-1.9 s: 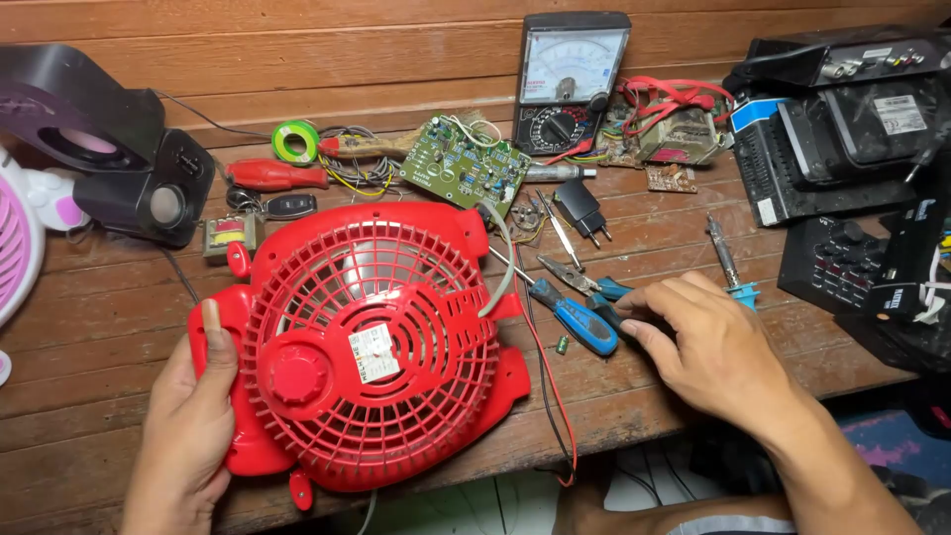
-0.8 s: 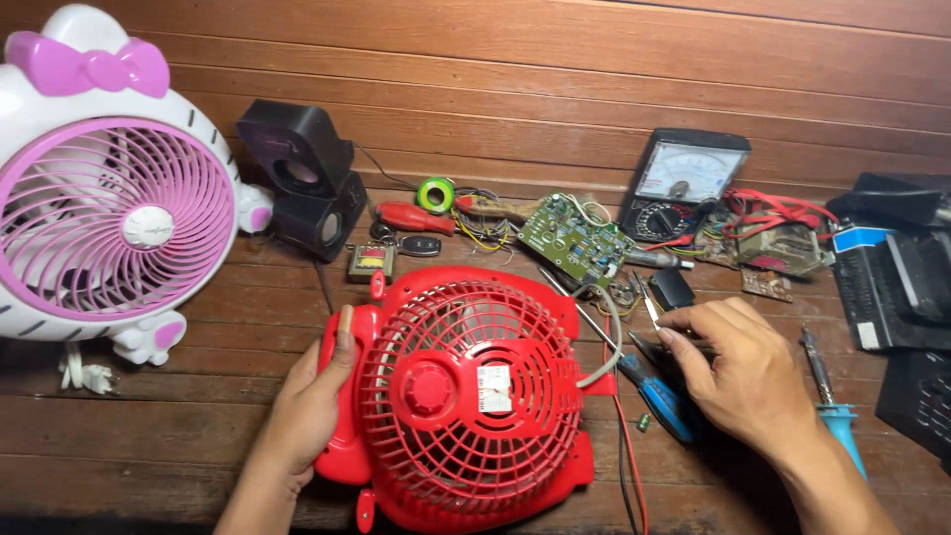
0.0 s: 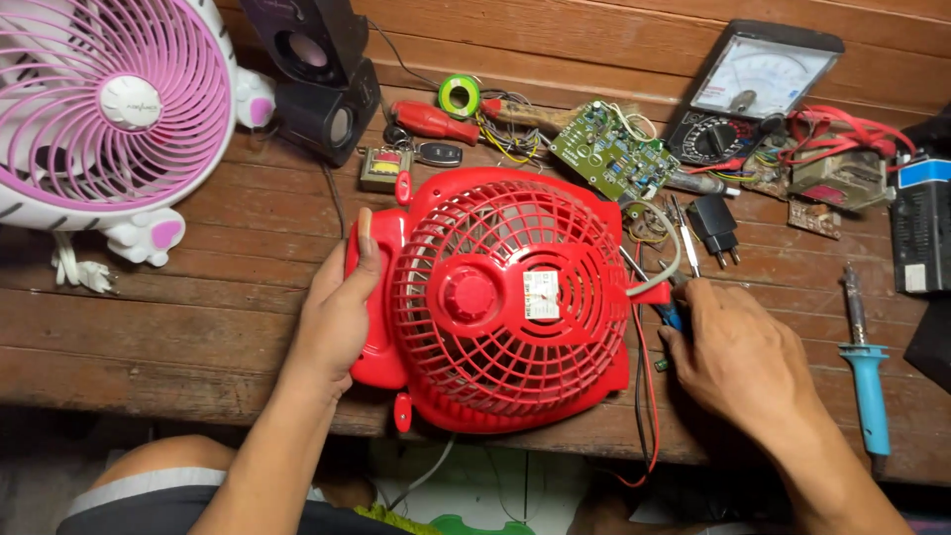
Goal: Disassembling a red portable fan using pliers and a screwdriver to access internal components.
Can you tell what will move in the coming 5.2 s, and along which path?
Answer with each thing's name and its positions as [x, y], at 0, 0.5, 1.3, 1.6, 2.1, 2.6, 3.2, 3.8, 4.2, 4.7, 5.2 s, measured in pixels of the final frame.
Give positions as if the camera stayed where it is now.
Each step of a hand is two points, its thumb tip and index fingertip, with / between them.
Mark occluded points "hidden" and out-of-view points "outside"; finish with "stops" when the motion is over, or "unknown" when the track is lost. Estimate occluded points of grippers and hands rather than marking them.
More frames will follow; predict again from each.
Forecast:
red portable fan: [502, 302] [518, 272] [507, 281] [518, 280] [520, 279] [520, 271] [514, 272] [515, 276] [519, 281] [519, 286] [515, 296]
thin metal tweezers: [687, 241] [687, 241] [687, 241] [687, 241] [691, 235] [705, 241] [708, 326] [664, 322] [669, 324] hidden hidden
left hand: [368, 234]/[376, 209] [386, 230]/[376, 199] [377, 303]/[386, 300] [404, 301]/[400, 279] [397, 291]/[405, 273] [392, 281]/[398, 264] [402, 233]/[400, 210] [396, 250]/[394, 228] [397, 258]/[402, 238] [391, 263]/[400, 243] [388, 279]/[408, 275]
right hand: [669, 330]/[693, 311] [692, 337]/[702, 302] [767, 304]/[768, 301] [702, 276]/[717, 275] [701, 261]/[722, 257] [721, 264]/[719, 240] [726, 328]/[727, 322] [683, 323]/[692, 328] [692, 324]/[711, 349] [701, 337]/[700, 333] [671, 312]/[692, 356]

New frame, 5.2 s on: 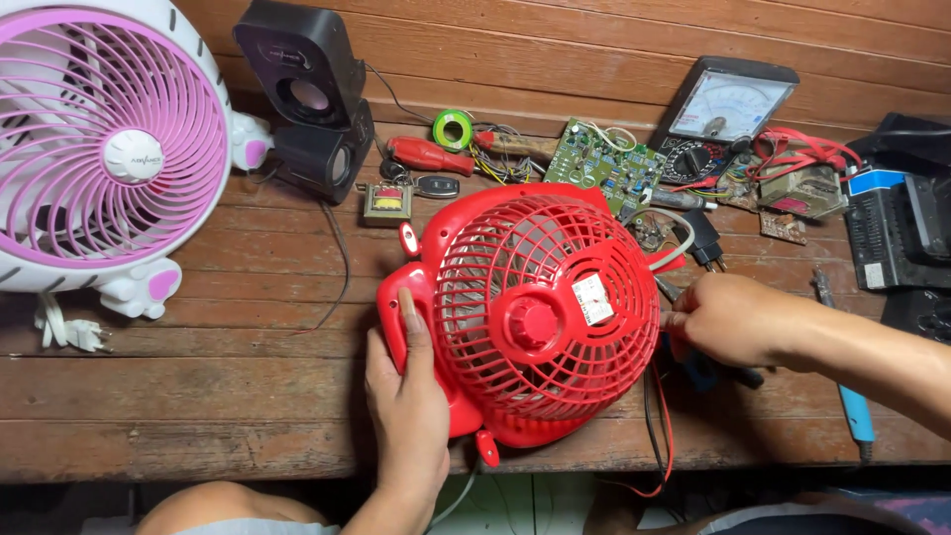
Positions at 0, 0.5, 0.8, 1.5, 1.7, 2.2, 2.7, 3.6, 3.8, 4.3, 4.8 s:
red portable fan: [528, 315] [525, 309] [527, 312] [532, 310] [525, 306] [520, 290] stops
left hand: [406, 308]/[421, 302] [401, 299]/[420, 307] [406, 301]/[411, 292] [414, 287]/[412, 268] [412, 279]/[414, 263] [407, 261]/[391, 236] [405, 258]/[407, 237] [409, 255]/[407, 235] [411, 259]/[402, 234] stops
right hand: [665, 318]/[688, 358] [704, 340]/[711, 338] [660, 351]/[666, 329] [664, 329]/[702, 347] [669, 340]/[679, 338] [653, 328]/[670, 308] [655, 326]/[668, 306] [665, 328]/[673, 298] [664, 320]/[679, 304] [655, 319]/[671, 298] [669, 333]/[672, 304]

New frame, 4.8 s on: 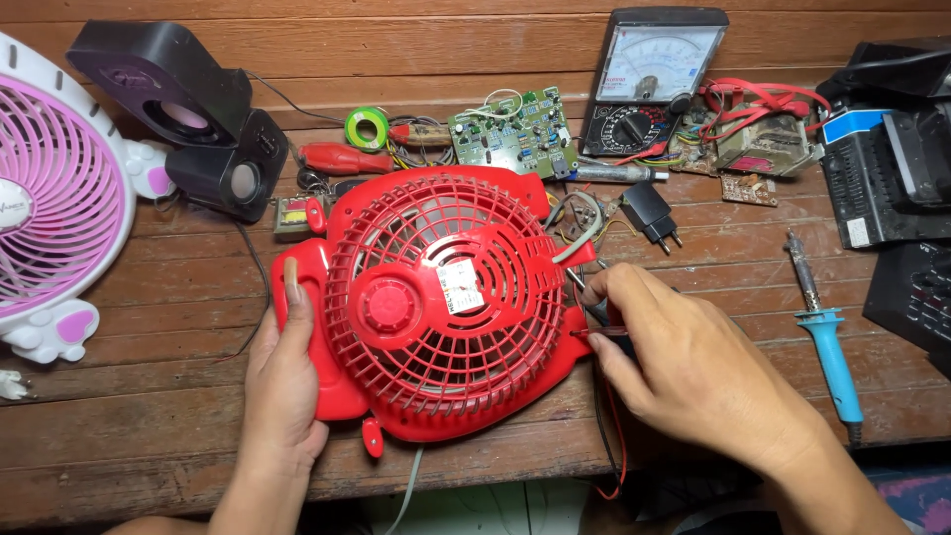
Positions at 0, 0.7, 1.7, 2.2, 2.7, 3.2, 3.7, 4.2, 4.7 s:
thin metal tweezers: [591, 333] [591, 331] [606, 332] [613, 332] [628, 341] [595, 359] [576, 369] stops
left hand: [296, 286]/[304, 256] [299, 284]/[311, 262] [298, 280]/[311, 258] [298, 281]/[306, 257] [295, 312]/[309, 285] [296, 393]/[293, 347] [296, 397]/[271, 365] [296, 396]/[288, 350] [300, 398]/[283, 347]
right hand: [600, 343]/[600, 311] [595, 335]/[608, 310] [589, 338]/[609, 304] [614, 340]/[628, 319] [637, 354]/[624, 324] [608, 372]/[625, 367] [591, 377]/[626, 398] [571, 383]/[621, 399] [582, 381]/[612, 385]

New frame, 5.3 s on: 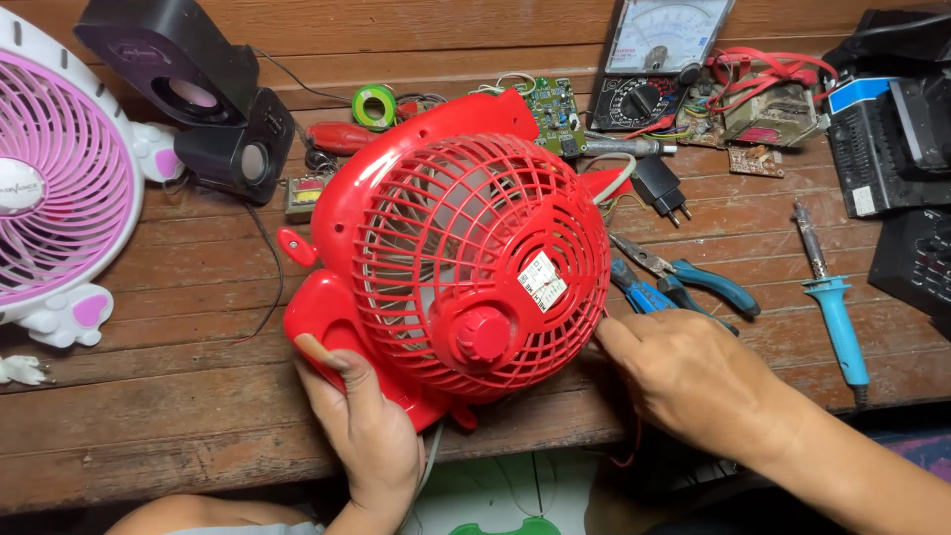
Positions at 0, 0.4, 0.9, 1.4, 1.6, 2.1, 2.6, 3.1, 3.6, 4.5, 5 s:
red portable fan: [453, 267] [446, 265] [445, 257] stops
thin metal tweezers: hidden hidden hidden hidden hidden hidden hidden [567, 328] [568, 307] [570, 308] [576, 307]
left hand: [330, 350]/[313, 304] [325, 340]/[301, 300] [315, 330]/[304, 291] [318, 328]/[315, 290] [315, 328]/[315, 291] [311, 321]/[306, 283] [310, 320]/[301, 281] [304, 314]/[300, 276] [303, 309]/[288, 276] [304, 308]/[287, 278] [305, 307]/[295, 275]
right hand: [630, 361]/[621, 357] [577, 358]/[600, 351] [616, 340]/[592, 350] [632, 347]/[602, 345] [583, 325]/[607, 332] [588, 323]/[590, 332] [621, 347]/[590, 348] [564, 337]/[573, 316] [588, 312]/[572, 282] [581, 313]/[573, 290] [568, 324]/[571, 299]

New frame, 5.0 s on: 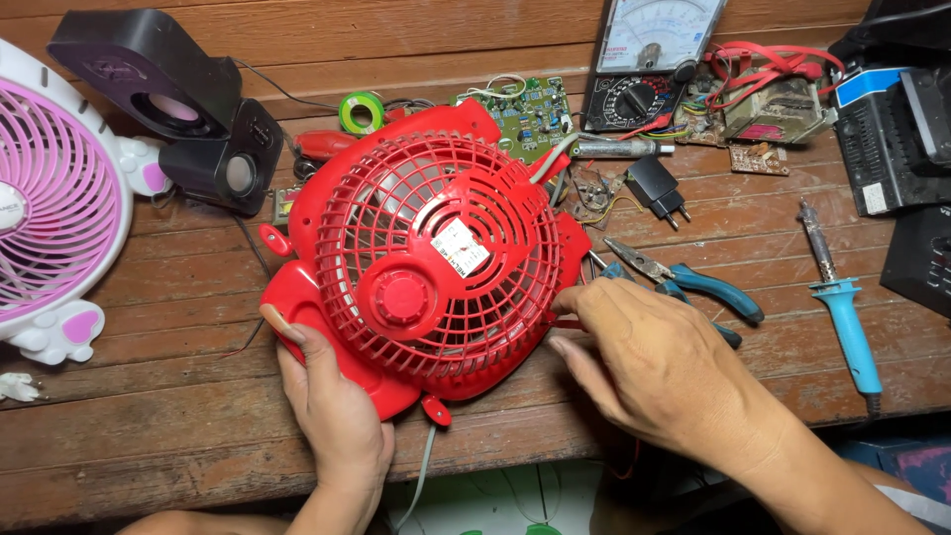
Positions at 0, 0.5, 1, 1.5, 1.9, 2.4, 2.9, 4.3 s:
red portable fan: [428, 265] [428, 267] [429, 265] [429, 265] [428, 267] [430, 279] [438, 286] [425, 297]
thin metal tweezers: [568, 322] [566, 327] [566, 323] [584, 325] [557, 368] [528, 389] [552, 383] [576, 350]
left hand: [286, 326]/[281, 291] [288, 328]/[279, 292] [288, 328]/[284, 290] [288, 327]/[288, 289] [292, 335]/[273, 307] [296, 377]/[279, 343] [333, 399]/[318, 370] [307, 384]/[342, 392]
right hand: [560, 340]/[562, 314] [586, 337]/[568, 322] [574, 332]/[564, 316] [600, 335]/[579, 321] [579, 392]/[570, 375] [564, 410]/[551, 405] [581, 396]/[575, 389] [597, 368]/[599, 360]

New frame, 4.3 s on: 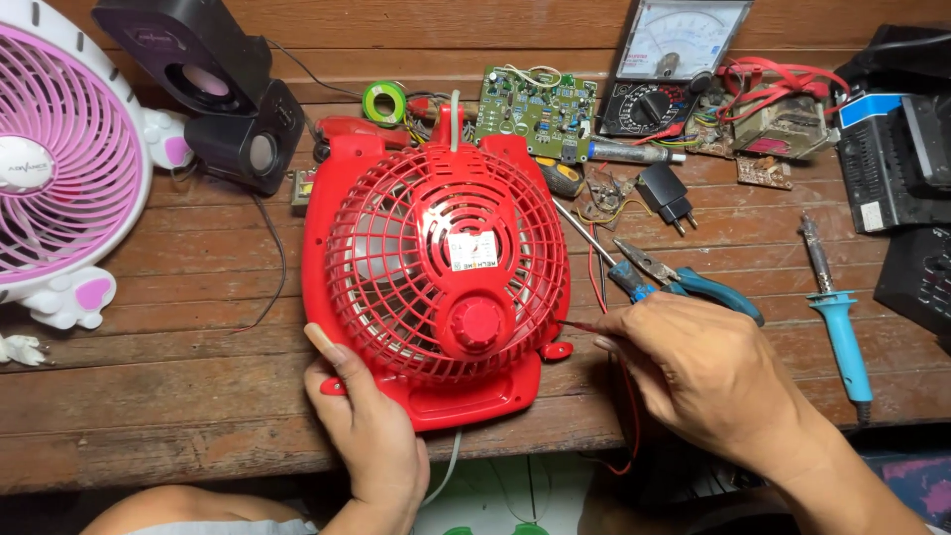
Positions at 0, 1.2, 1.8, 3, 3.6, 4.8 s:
thin metal tweezers: [587, 327] [564, 322] hidden hidden hidden hidden
left hand: [321, 350]/[352, 362] [329, 354]/[351, 346] [333, 347]/[356, 371] [350, 349]/[363, 363] [352, 342]/[366, 350] [347, 341]/[365, 365]
right hand: [607, 343]/[608, 337] [573, 329]/[614, 333] [606, 338]/[600, 339] [589, 334]/[613, 338] [571, 356]/[602, 334] [615, 336]/[613, 337]

